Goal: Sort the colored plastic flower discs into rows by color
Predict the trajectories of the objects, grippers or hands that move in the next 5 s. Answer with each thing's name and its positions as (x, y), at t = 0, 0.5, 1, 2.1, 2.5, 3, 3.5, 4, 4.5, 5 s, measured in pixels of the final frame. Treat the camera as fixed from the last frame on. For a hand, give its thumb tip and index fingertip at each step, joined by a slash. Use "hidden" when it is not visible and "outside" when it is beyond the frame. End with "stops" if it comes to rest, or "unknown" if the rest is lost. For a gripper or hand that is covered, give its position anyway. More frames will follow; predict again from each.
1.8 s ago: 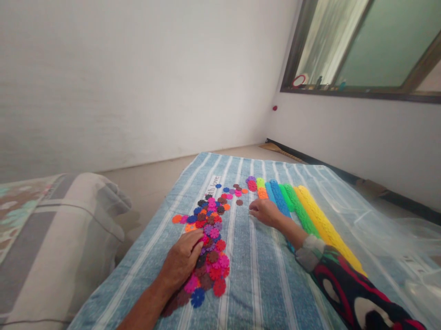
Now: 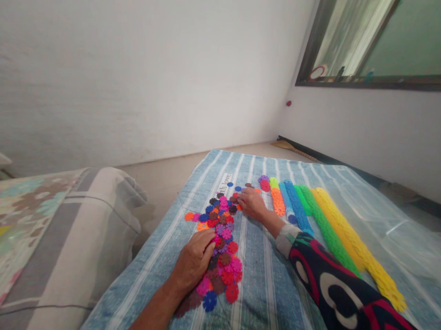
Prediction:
dark blue flower disc: (238, 189) (239, 189) (239, 188) (246, 189) (284, 210) (291, 217) stops
right hand: (238, 199)/(238, 202) (228, 205)/(230, 205) (244, 187)/(243, 189) (247, 188)/(248, 191) (283, 209)/(284, 211) (290, 215)/(293, 217) (261, 201)/(261, 202) (244, 203)/(244, 205) (240, 208)/(238, 206) (234, 211)/(236, 212)

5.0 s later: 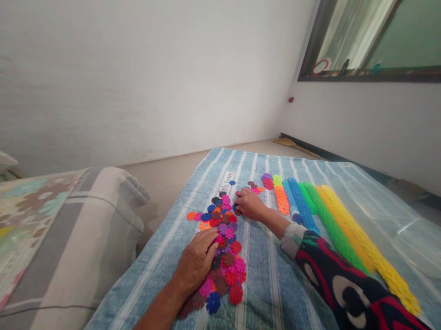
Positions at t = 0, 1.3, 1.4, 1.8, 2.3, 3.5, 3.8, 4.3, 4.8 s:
dark blue flower disc: (233, 182) (231, 183) (232, 183) (274, 201) (296, 215) (301, 221) stops
left hand: (215, 243)/(221, 235) (215, 244)/(220, 236) (215, 244)/(220, 236) (218, 240)/(219, 232) (218, 237)/(219, 231) (224, 245)/(228, 240) (231, 243)/(234, 238) (234, 242)/(233, 247) (234, 241)/(238, 239)
right hand: (237, 209)/(239, 210) (232, 185)/(234, 184) (235, 186)/(235, 186) (274, 203)/(274, 203) (298, 218)/(297, 220) (265, 261)/(265, 265) stops

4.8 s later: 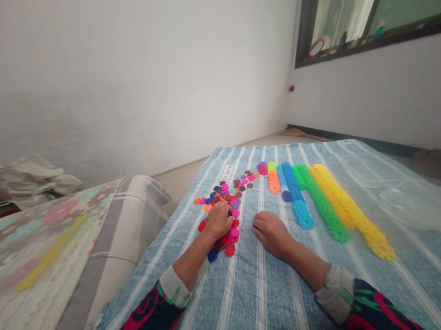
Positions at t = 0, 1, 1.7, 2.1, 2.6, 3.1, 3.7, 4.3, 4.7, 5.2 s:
dark blue flower disc: hidden hidden (249, 226) (249, 226) (249, 226) (249, 226) (249, 223) (252, 219) (252, 218) (251, 200)
dark blue flower disc: hidden hidden hidden hidden hidden hidden hidden (248, 217) (251, 218) (250, 200)
left hand: (229, 217)/(233, 215) (234, 217)/(235, 219) (225, 212)/(225, 213) (223, 217)/(227, 213) (224, 217)/(226, 216) (227, 213)/(225, 217) (229, 207)/(231, 208) (248, 216)/(246, 220) (251, 220)/(249, 220) (250, 201)/(248, 203)
right hand: (254, 230)/(256, 232) (254, 227)/(254, 229) (255, 226)/(254, 231) (255, 227)/(254, 231) (255, 227)/(254, 231) (255, 226)/(254, 231) (256, 225)/(254, 230) (255, 220)/(254, 225) (254, 221)/(254, 224) (251, 225)/(253, 229)

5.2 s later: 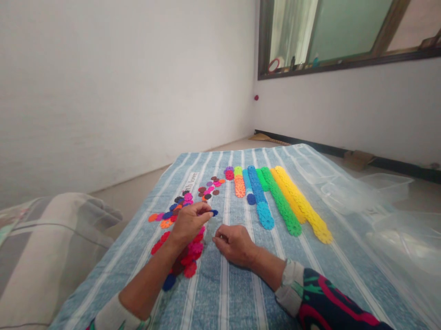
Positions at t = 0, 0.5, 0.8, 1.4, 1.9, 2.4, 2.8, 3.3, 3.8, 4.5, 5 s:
dark blue flower disc: (214, 213) (250, 197) (252, 198) (252, 204) stops
dark blue flower disc: (214, 213) (249, 198) (252, 198) hidden hidden hidden hidden hidden hidden hidden hidden
dark blue flower disc: hidden hidden hidden hidden hidden hidden (180, 239) hidden hidden (197, 247) (202, 243)
left hand: (213, 213)/(212, 215) (246, 203)/(246, 203) (250, 202)/(252, 202) (220, 203)/(222, 204) (170, 248)/(171, 249) (182, 239)/(190, 232) (175, 237)/(176, 234) (179, 238)/(180, 235) (175, 238)/(174, 245) (193, 249)/(198, 252) (193, 257)/(196, 251)
right hand: (215, 240)/(218, 244) (219, 236)/(226, 242) (218, 234)/(225, 240) (219, 236)/(225, 242) (219, 239)/(224, 246) (218, 241)/(225, 248) (214, 254)/(214, 259) (195, 264)/(193, 247) (196, 264)/(196, 249) (200, 247)/(195, 247) (206, 242)/(204, 246)

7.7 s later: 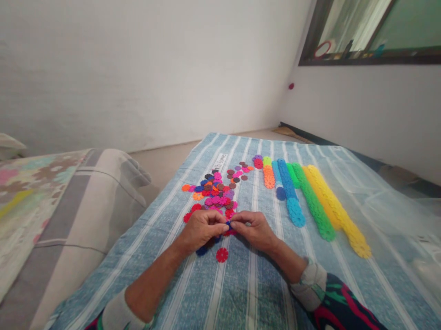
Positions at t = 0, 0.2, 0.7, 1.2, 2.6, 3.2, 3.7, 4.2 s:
dark blue flower disc: (229, 225) (242, 210) (281, 193) stops
dark blue flower disc: (227, 225) (242, 211) (281, 193) (281, 195) hidden hidden hidden hidden
dark blue flower disc: hidden (217, 237) (217, 237) (217, 237) hidden (225, 228) stops
left hand: (228, 227)/(225, 228) (228, 225)/(224, 227) (215, 219)/(211, 224) (205, 233)/(205, 237) (219, 230)/(214, 240) (213, 220)/(210, 231) (191, 228)/(191, 230) (195, 228)/(199, 226)
right hand: (232, 225)/(229, 229) (247, 209)/(245, 212) (283, 195)/(282, 197) (281, 193)/(280, 194) (232, 229)/(228, 233) (233, 228)/(229, 233) stops

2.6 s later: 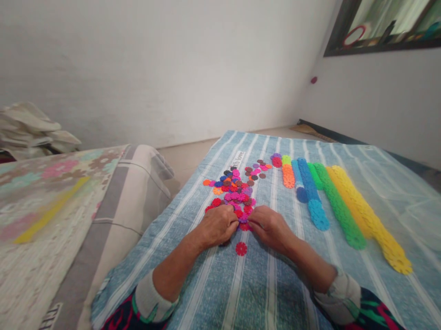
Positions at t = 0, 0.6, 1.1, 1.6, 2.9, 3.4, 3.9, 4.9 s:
dark blue flower disc: hidden (245, 221) (246, 220) (246, 220) (245, 220) (246, 219) (249, 216) (301, 192)
dark blue flower disc: hidden hidden hidden hidden (220, 208) (244, 219) (246, 216) (301, 192)
left hand: (238, 223)/(233, 232) (233, 213)/(230, 222) (212, 218)/(212, 220) (215, 218)/(218, 217) (220, 210)/(222, 211) (242, 219)/(239, 216) (244, 218)/(240, 217) (216, 209)/(212, 213)
right hand: (250, 223)/(247, 227) (251, 222)/(247, 226) (253, 220)/(249, 224) (253, 220)/(249, 224) (252, 221)/(247, 225) (250, 219)/(247, 225) (254, 214)/(251, 217) (306, 196)/(305, 199)

